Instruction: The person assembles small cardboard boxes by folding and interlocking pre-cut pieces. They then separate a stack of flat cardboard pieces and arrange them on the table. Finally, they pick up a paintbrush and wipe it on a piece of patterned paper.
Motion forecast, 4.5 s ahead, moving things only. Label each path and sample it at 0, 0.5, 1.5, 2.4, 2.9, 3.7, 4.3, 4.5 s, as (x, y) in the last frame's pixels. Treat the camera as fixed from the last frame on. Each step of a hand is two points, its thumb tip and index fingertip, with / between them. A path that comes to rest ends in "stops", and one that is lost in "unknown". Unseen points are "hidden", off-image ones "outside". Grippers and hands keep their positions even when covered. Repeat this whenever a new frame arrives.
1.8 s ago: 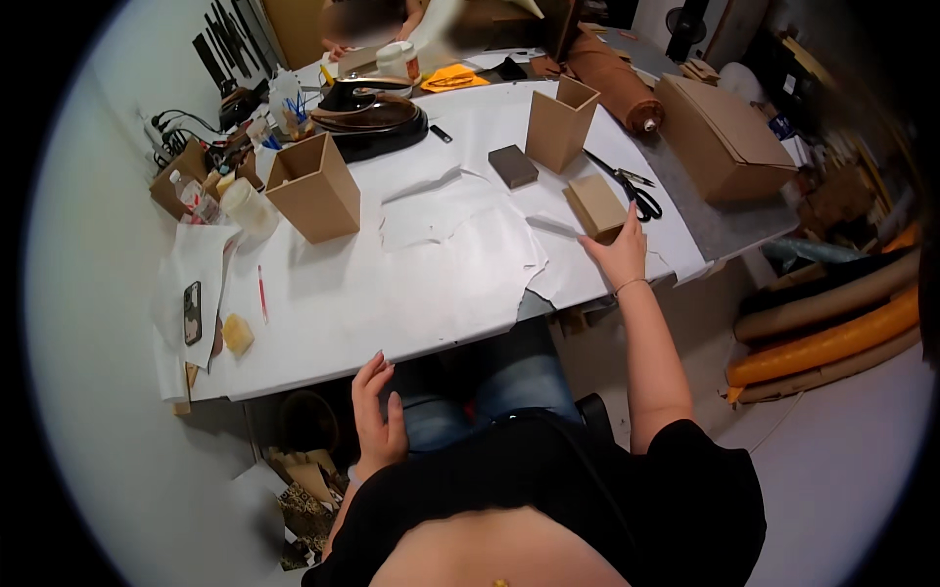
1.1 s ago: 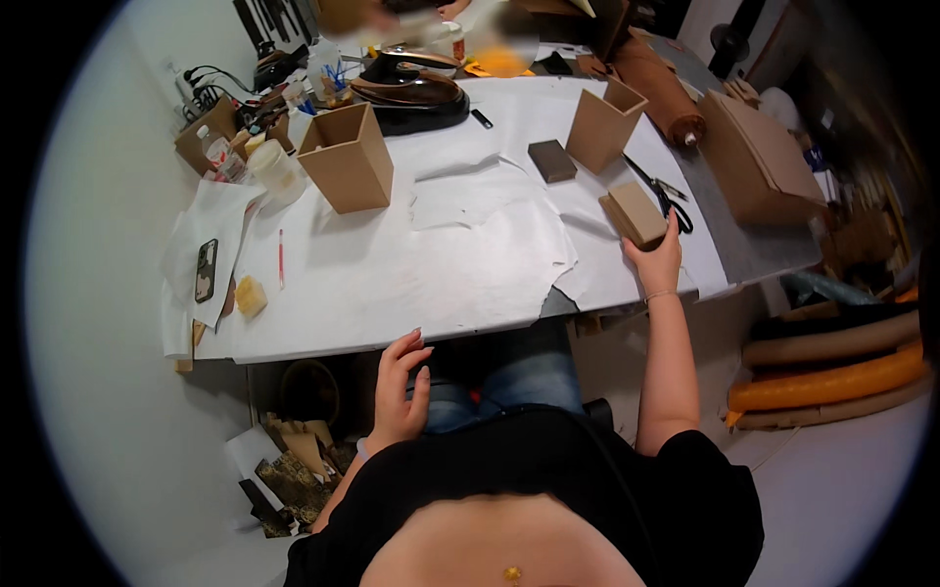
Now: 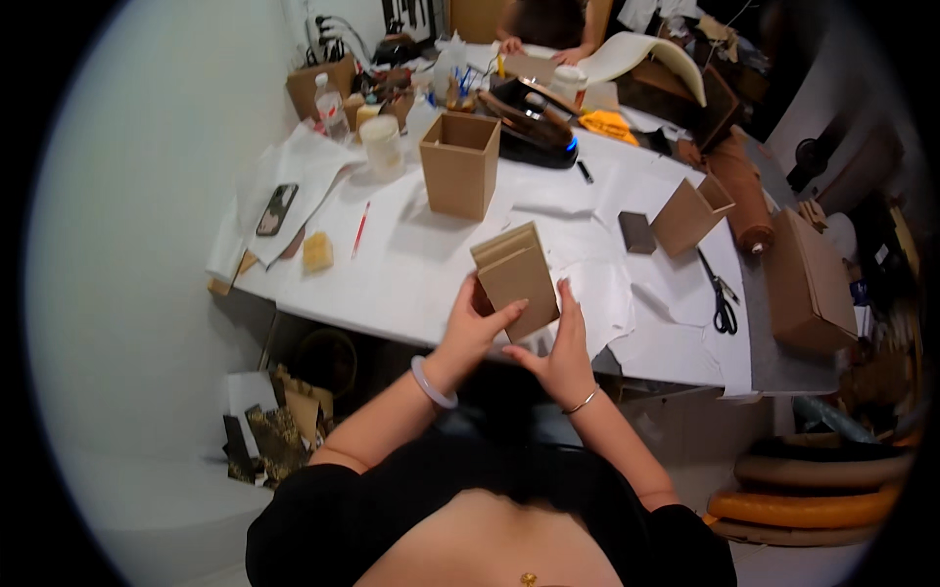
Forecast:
stack of flat cardboard pieces: (515, 279) (494, 304) (438, 296) (296, 193) (323, 184) (312, 181) stops
cardboard box sleeve with cut-out window: (460, 164) (460, 164) (460, 164) (460, 164) (460, 164) (463, 161) (448, 186) (436, 177)
open cardboard box tray: (690, 216) (690, 216) (690, 216) (690, 216) (690, 216) (692, 215) (690, 245) (694, 243)
left hand: (522, 307)/(507, 269) (485, 337)/(477, 287) (417, 296)/(433, 290) (284, 200)/(293, 203) (311, 184)/(313, 190) (428, 177)/(436, 161) (406, 219)/(419, 210) (394, 219)/(409, 208)
right hand: (515, 345)/(567, 280) (502, 331)/(521, 285) (485, 300)/(482, 287) (559, 302)/(557, 282) (615, 301)/(619, 286) (690, 241)/(709, 235) (687, 291)/(732, 245) (695, 286)/(732, 238)

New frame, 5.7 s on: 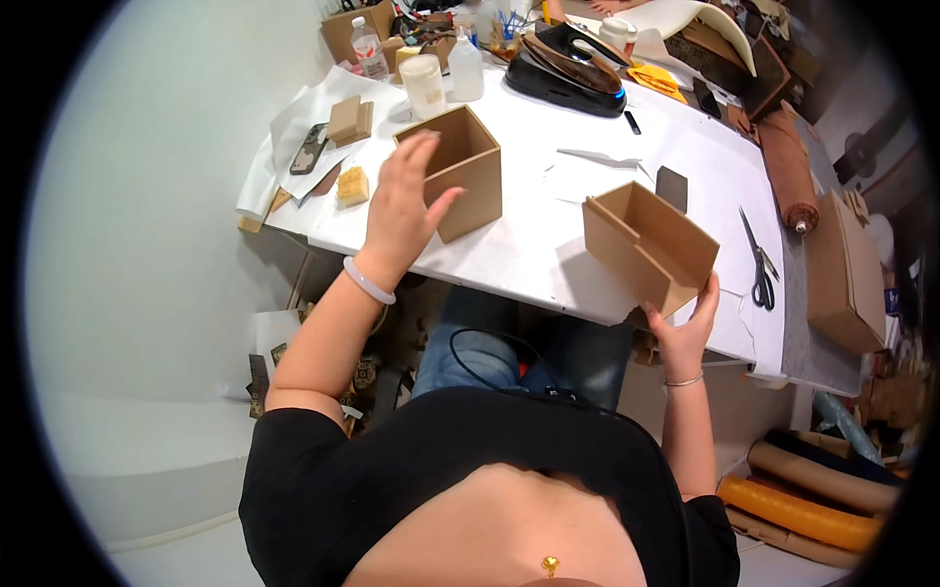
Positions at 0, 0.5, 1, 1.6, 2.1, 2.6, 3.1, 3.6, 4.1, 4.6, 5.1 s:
cardboard box sleeve with cut-out window: (457, 173) (444, 169) (405, 190) (448, 196) (457, 207) (511, 213) (477, 227) (449, 181) (584, 130) (629, 210) (463, 174)
open cardboard box tray: (648, 247) (617, 247) (604, 241) (603, 240) (597, 233) (610, 231) (610, 231) (602, 239) (602, 246) (600, 264) (611, 240)
left hand: (455, 192)/(430, 137) (417, 170)/(424, 155) (398, 190)/(451, 188) (390, 192)/(442, 181) (409, 204)/(447, 189) (484, 278)/(442, 175) (477, 291)/(472, 205) (430, 232)/(409, 141) (530, 172)/(587, 76) (601, 225)/(657, 161) (445, 198)/(474, 122)
right hand: (647, 304)/(708, 266) (617, 306)/(671, 272) (599, 307)/(657, 268) (593, 310)/(662, 272) (589, 294)/(652, 250) (564, 276)/(583, 230) (525, 298)/(540, 257) (606, 288)/(675, 235) (594, 303)/(664, 243) (618, 296)/(673, 232) (624, 287)/(674, 231)

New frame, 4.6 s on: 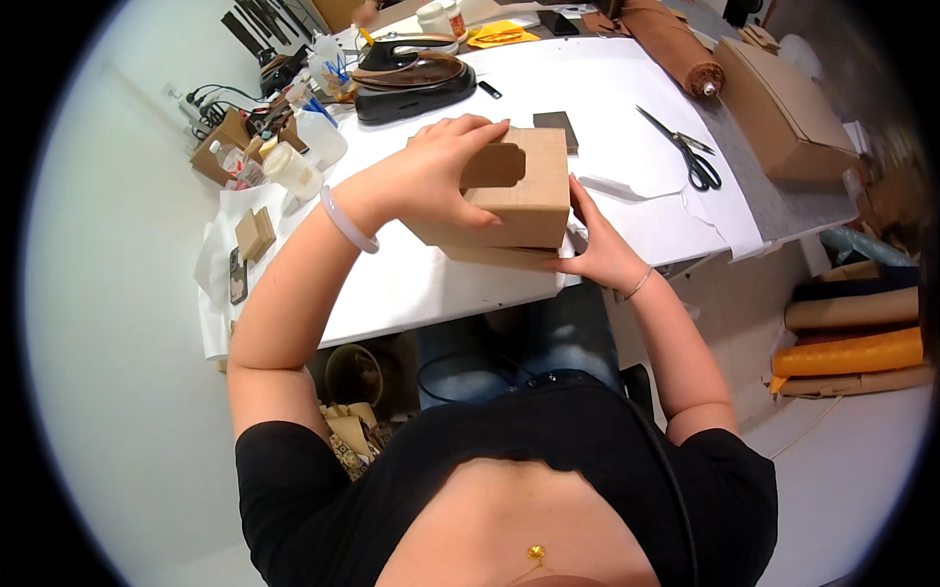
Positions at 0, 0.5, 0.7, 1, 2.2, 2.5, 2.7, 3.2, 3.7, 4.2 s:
cardboard box sleeve with cut-out window: (499, 188) (345, 241) (364, 254) (390, 252) (401, 250) (405, 247) (411, 244) (418, 244) (427, 242) (437, 236)
open cardboard box tray: (507, 249) (508, 220) (528, 207) (503, 236) (272, 354) (279, 337) (280, 328) (283, 328) (292, 321) (296, 308)
left hand: (480, 218)/(502, 124) (341, 270)/(329, 191) (360, 287)/(351, 207) (382, 287)/(384, 203) (276, 407)/(233, 351) (279, 375)/(241, 328) (269, 370)/(250, 304) (274, 369)/(251, 291) (282, 357)/(259, 280) (282, 339)/(259, 269)
right hand: (546, 267)/(571, 175) (550, 255)/(572, 173) (583, 247)/(601, 161) (562, 268)/(568, 174) (457, 289)/(448, 171) (456, 256)/(455, 168) (470, 246)/(469, 162) (477, 245)/(478, 162) (487, 245)/(491, 156) (511, 224)/(502, 151)

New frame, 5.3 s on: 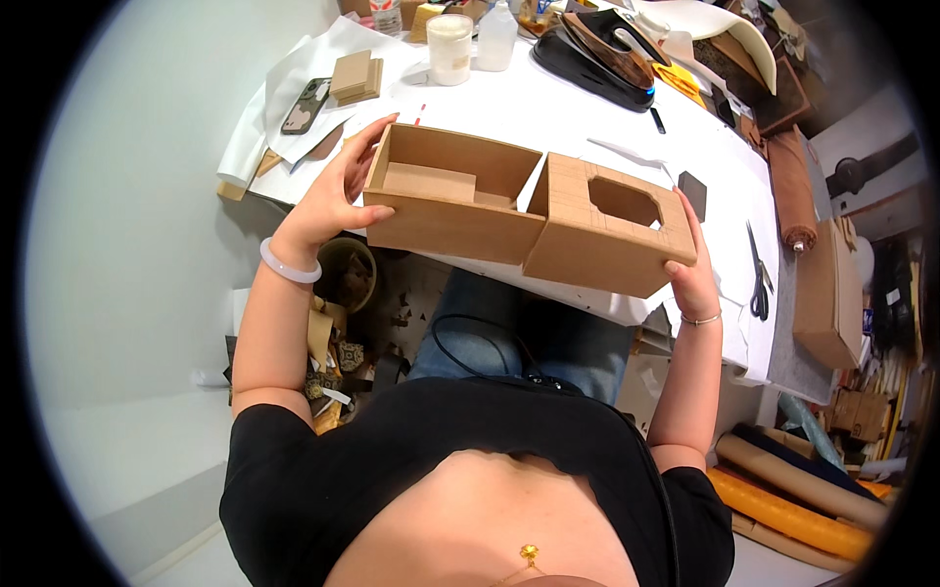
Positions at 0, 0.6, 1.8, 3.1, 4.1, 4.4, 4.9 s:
cardboard box sleeve with cut-out window: (611, 225) (619, 222) (622, 227) (631, 233) (625, 235) stops
open cardboard box tray: (452, 192) (476, 195) (495, 199) stops
left hand: (391, 214)/(398, 117) (416, 209)/(421, 124) (444, 210)/(449, 134) (436, 242)/(442, 152) (447, 240)/(454, 141) (500, 244)/(530, 154) (499, 236)/(536, 166)
right hand: (666, 265)/(673, 192) (677, 250)/(665, 193) (674, 255)/(671, 198) (668, 283)/(685, 208) (667, 284)/(686, 211) (666, 279)/(682, 208) (663, 279)/(679, 206)

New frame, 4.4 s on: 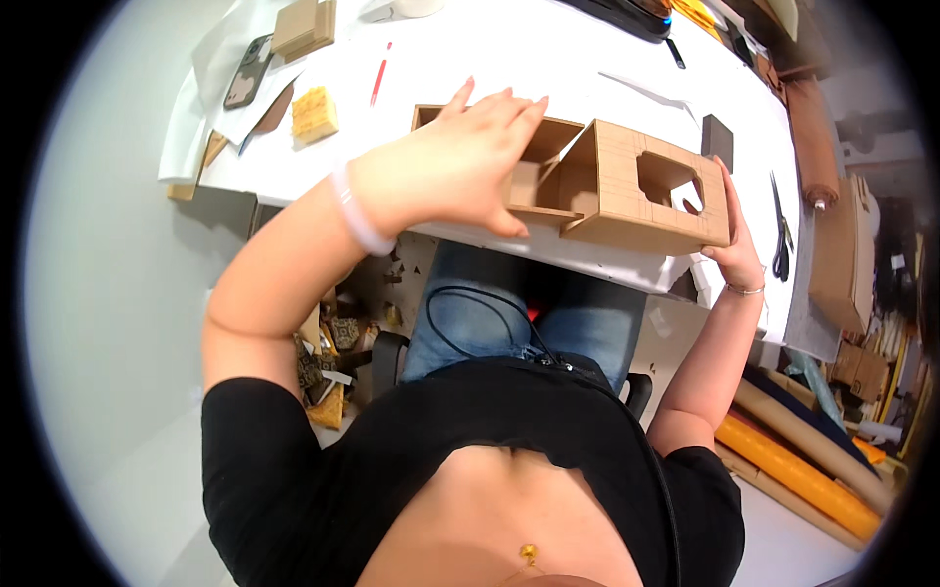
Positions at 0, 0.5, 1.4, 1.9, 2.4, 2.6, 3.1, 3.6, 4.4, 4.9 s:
cardboard box sleeve with cut-out window: (649, 189) (645, 186) (634, 187) (636, 189) (635, 192) (618, 183) (766, 123) (792, 135) stops
open cardboard box tray: (499, 164) (496, 163) (485, 162) (483, 164) (480, 173) (437, 155) (499, 143) (652, 122) (838, 116) (819, 119)
left hand: (505, 212)/(539, 97) (503, 203)/(548, 113) (498, 202)/(541, 110) (488, 213)/(550, 122) (480, 223)/(534, 125) (439, 209)/(474, 102) (499, 203)/(532, 90) (664, 179)/(724, 99) (620, 138)/(649, 59) (327, 105)/(275, 75)
right hand: (701, 251)/(714, 162) (697, 250)/(712, 160) (687, 257)/(706, 163) (688, 256)/(704, 162) (681, 256)/(699, 162) (673, 248)/(694, 161) (784, 137)/(800, 158) (776, 134)/(811, 167) (840, 136)/(859, 163) (819, 137)/(841, 169)

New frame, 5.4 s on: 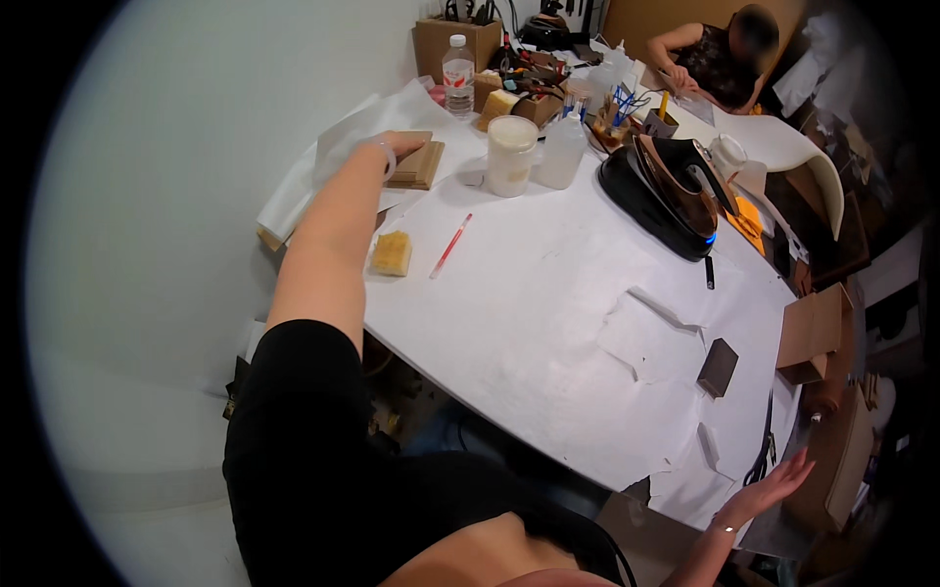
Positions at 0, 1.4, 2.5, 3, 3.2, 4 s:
stack of flat cardboard pieces: (416, 161) (565, 374) (561, 391) (540, 372) (525, 342) (516, 333)
left hand: (424, 141)/(414, 152) (555, 410)/(563, 346) (554, 415)/(561, 366) (544, 379)/(557, 353) (518, 332)/(545, 332) (486, 345)/(474, 274)
right hand: (791, 461)/(812, 455) (554, 410)/(590, 375) (600, 403)/(567, 382) (572, 379)/(578, 346) (535, 376)/(560, 333) (514, 366)/(538, 317)

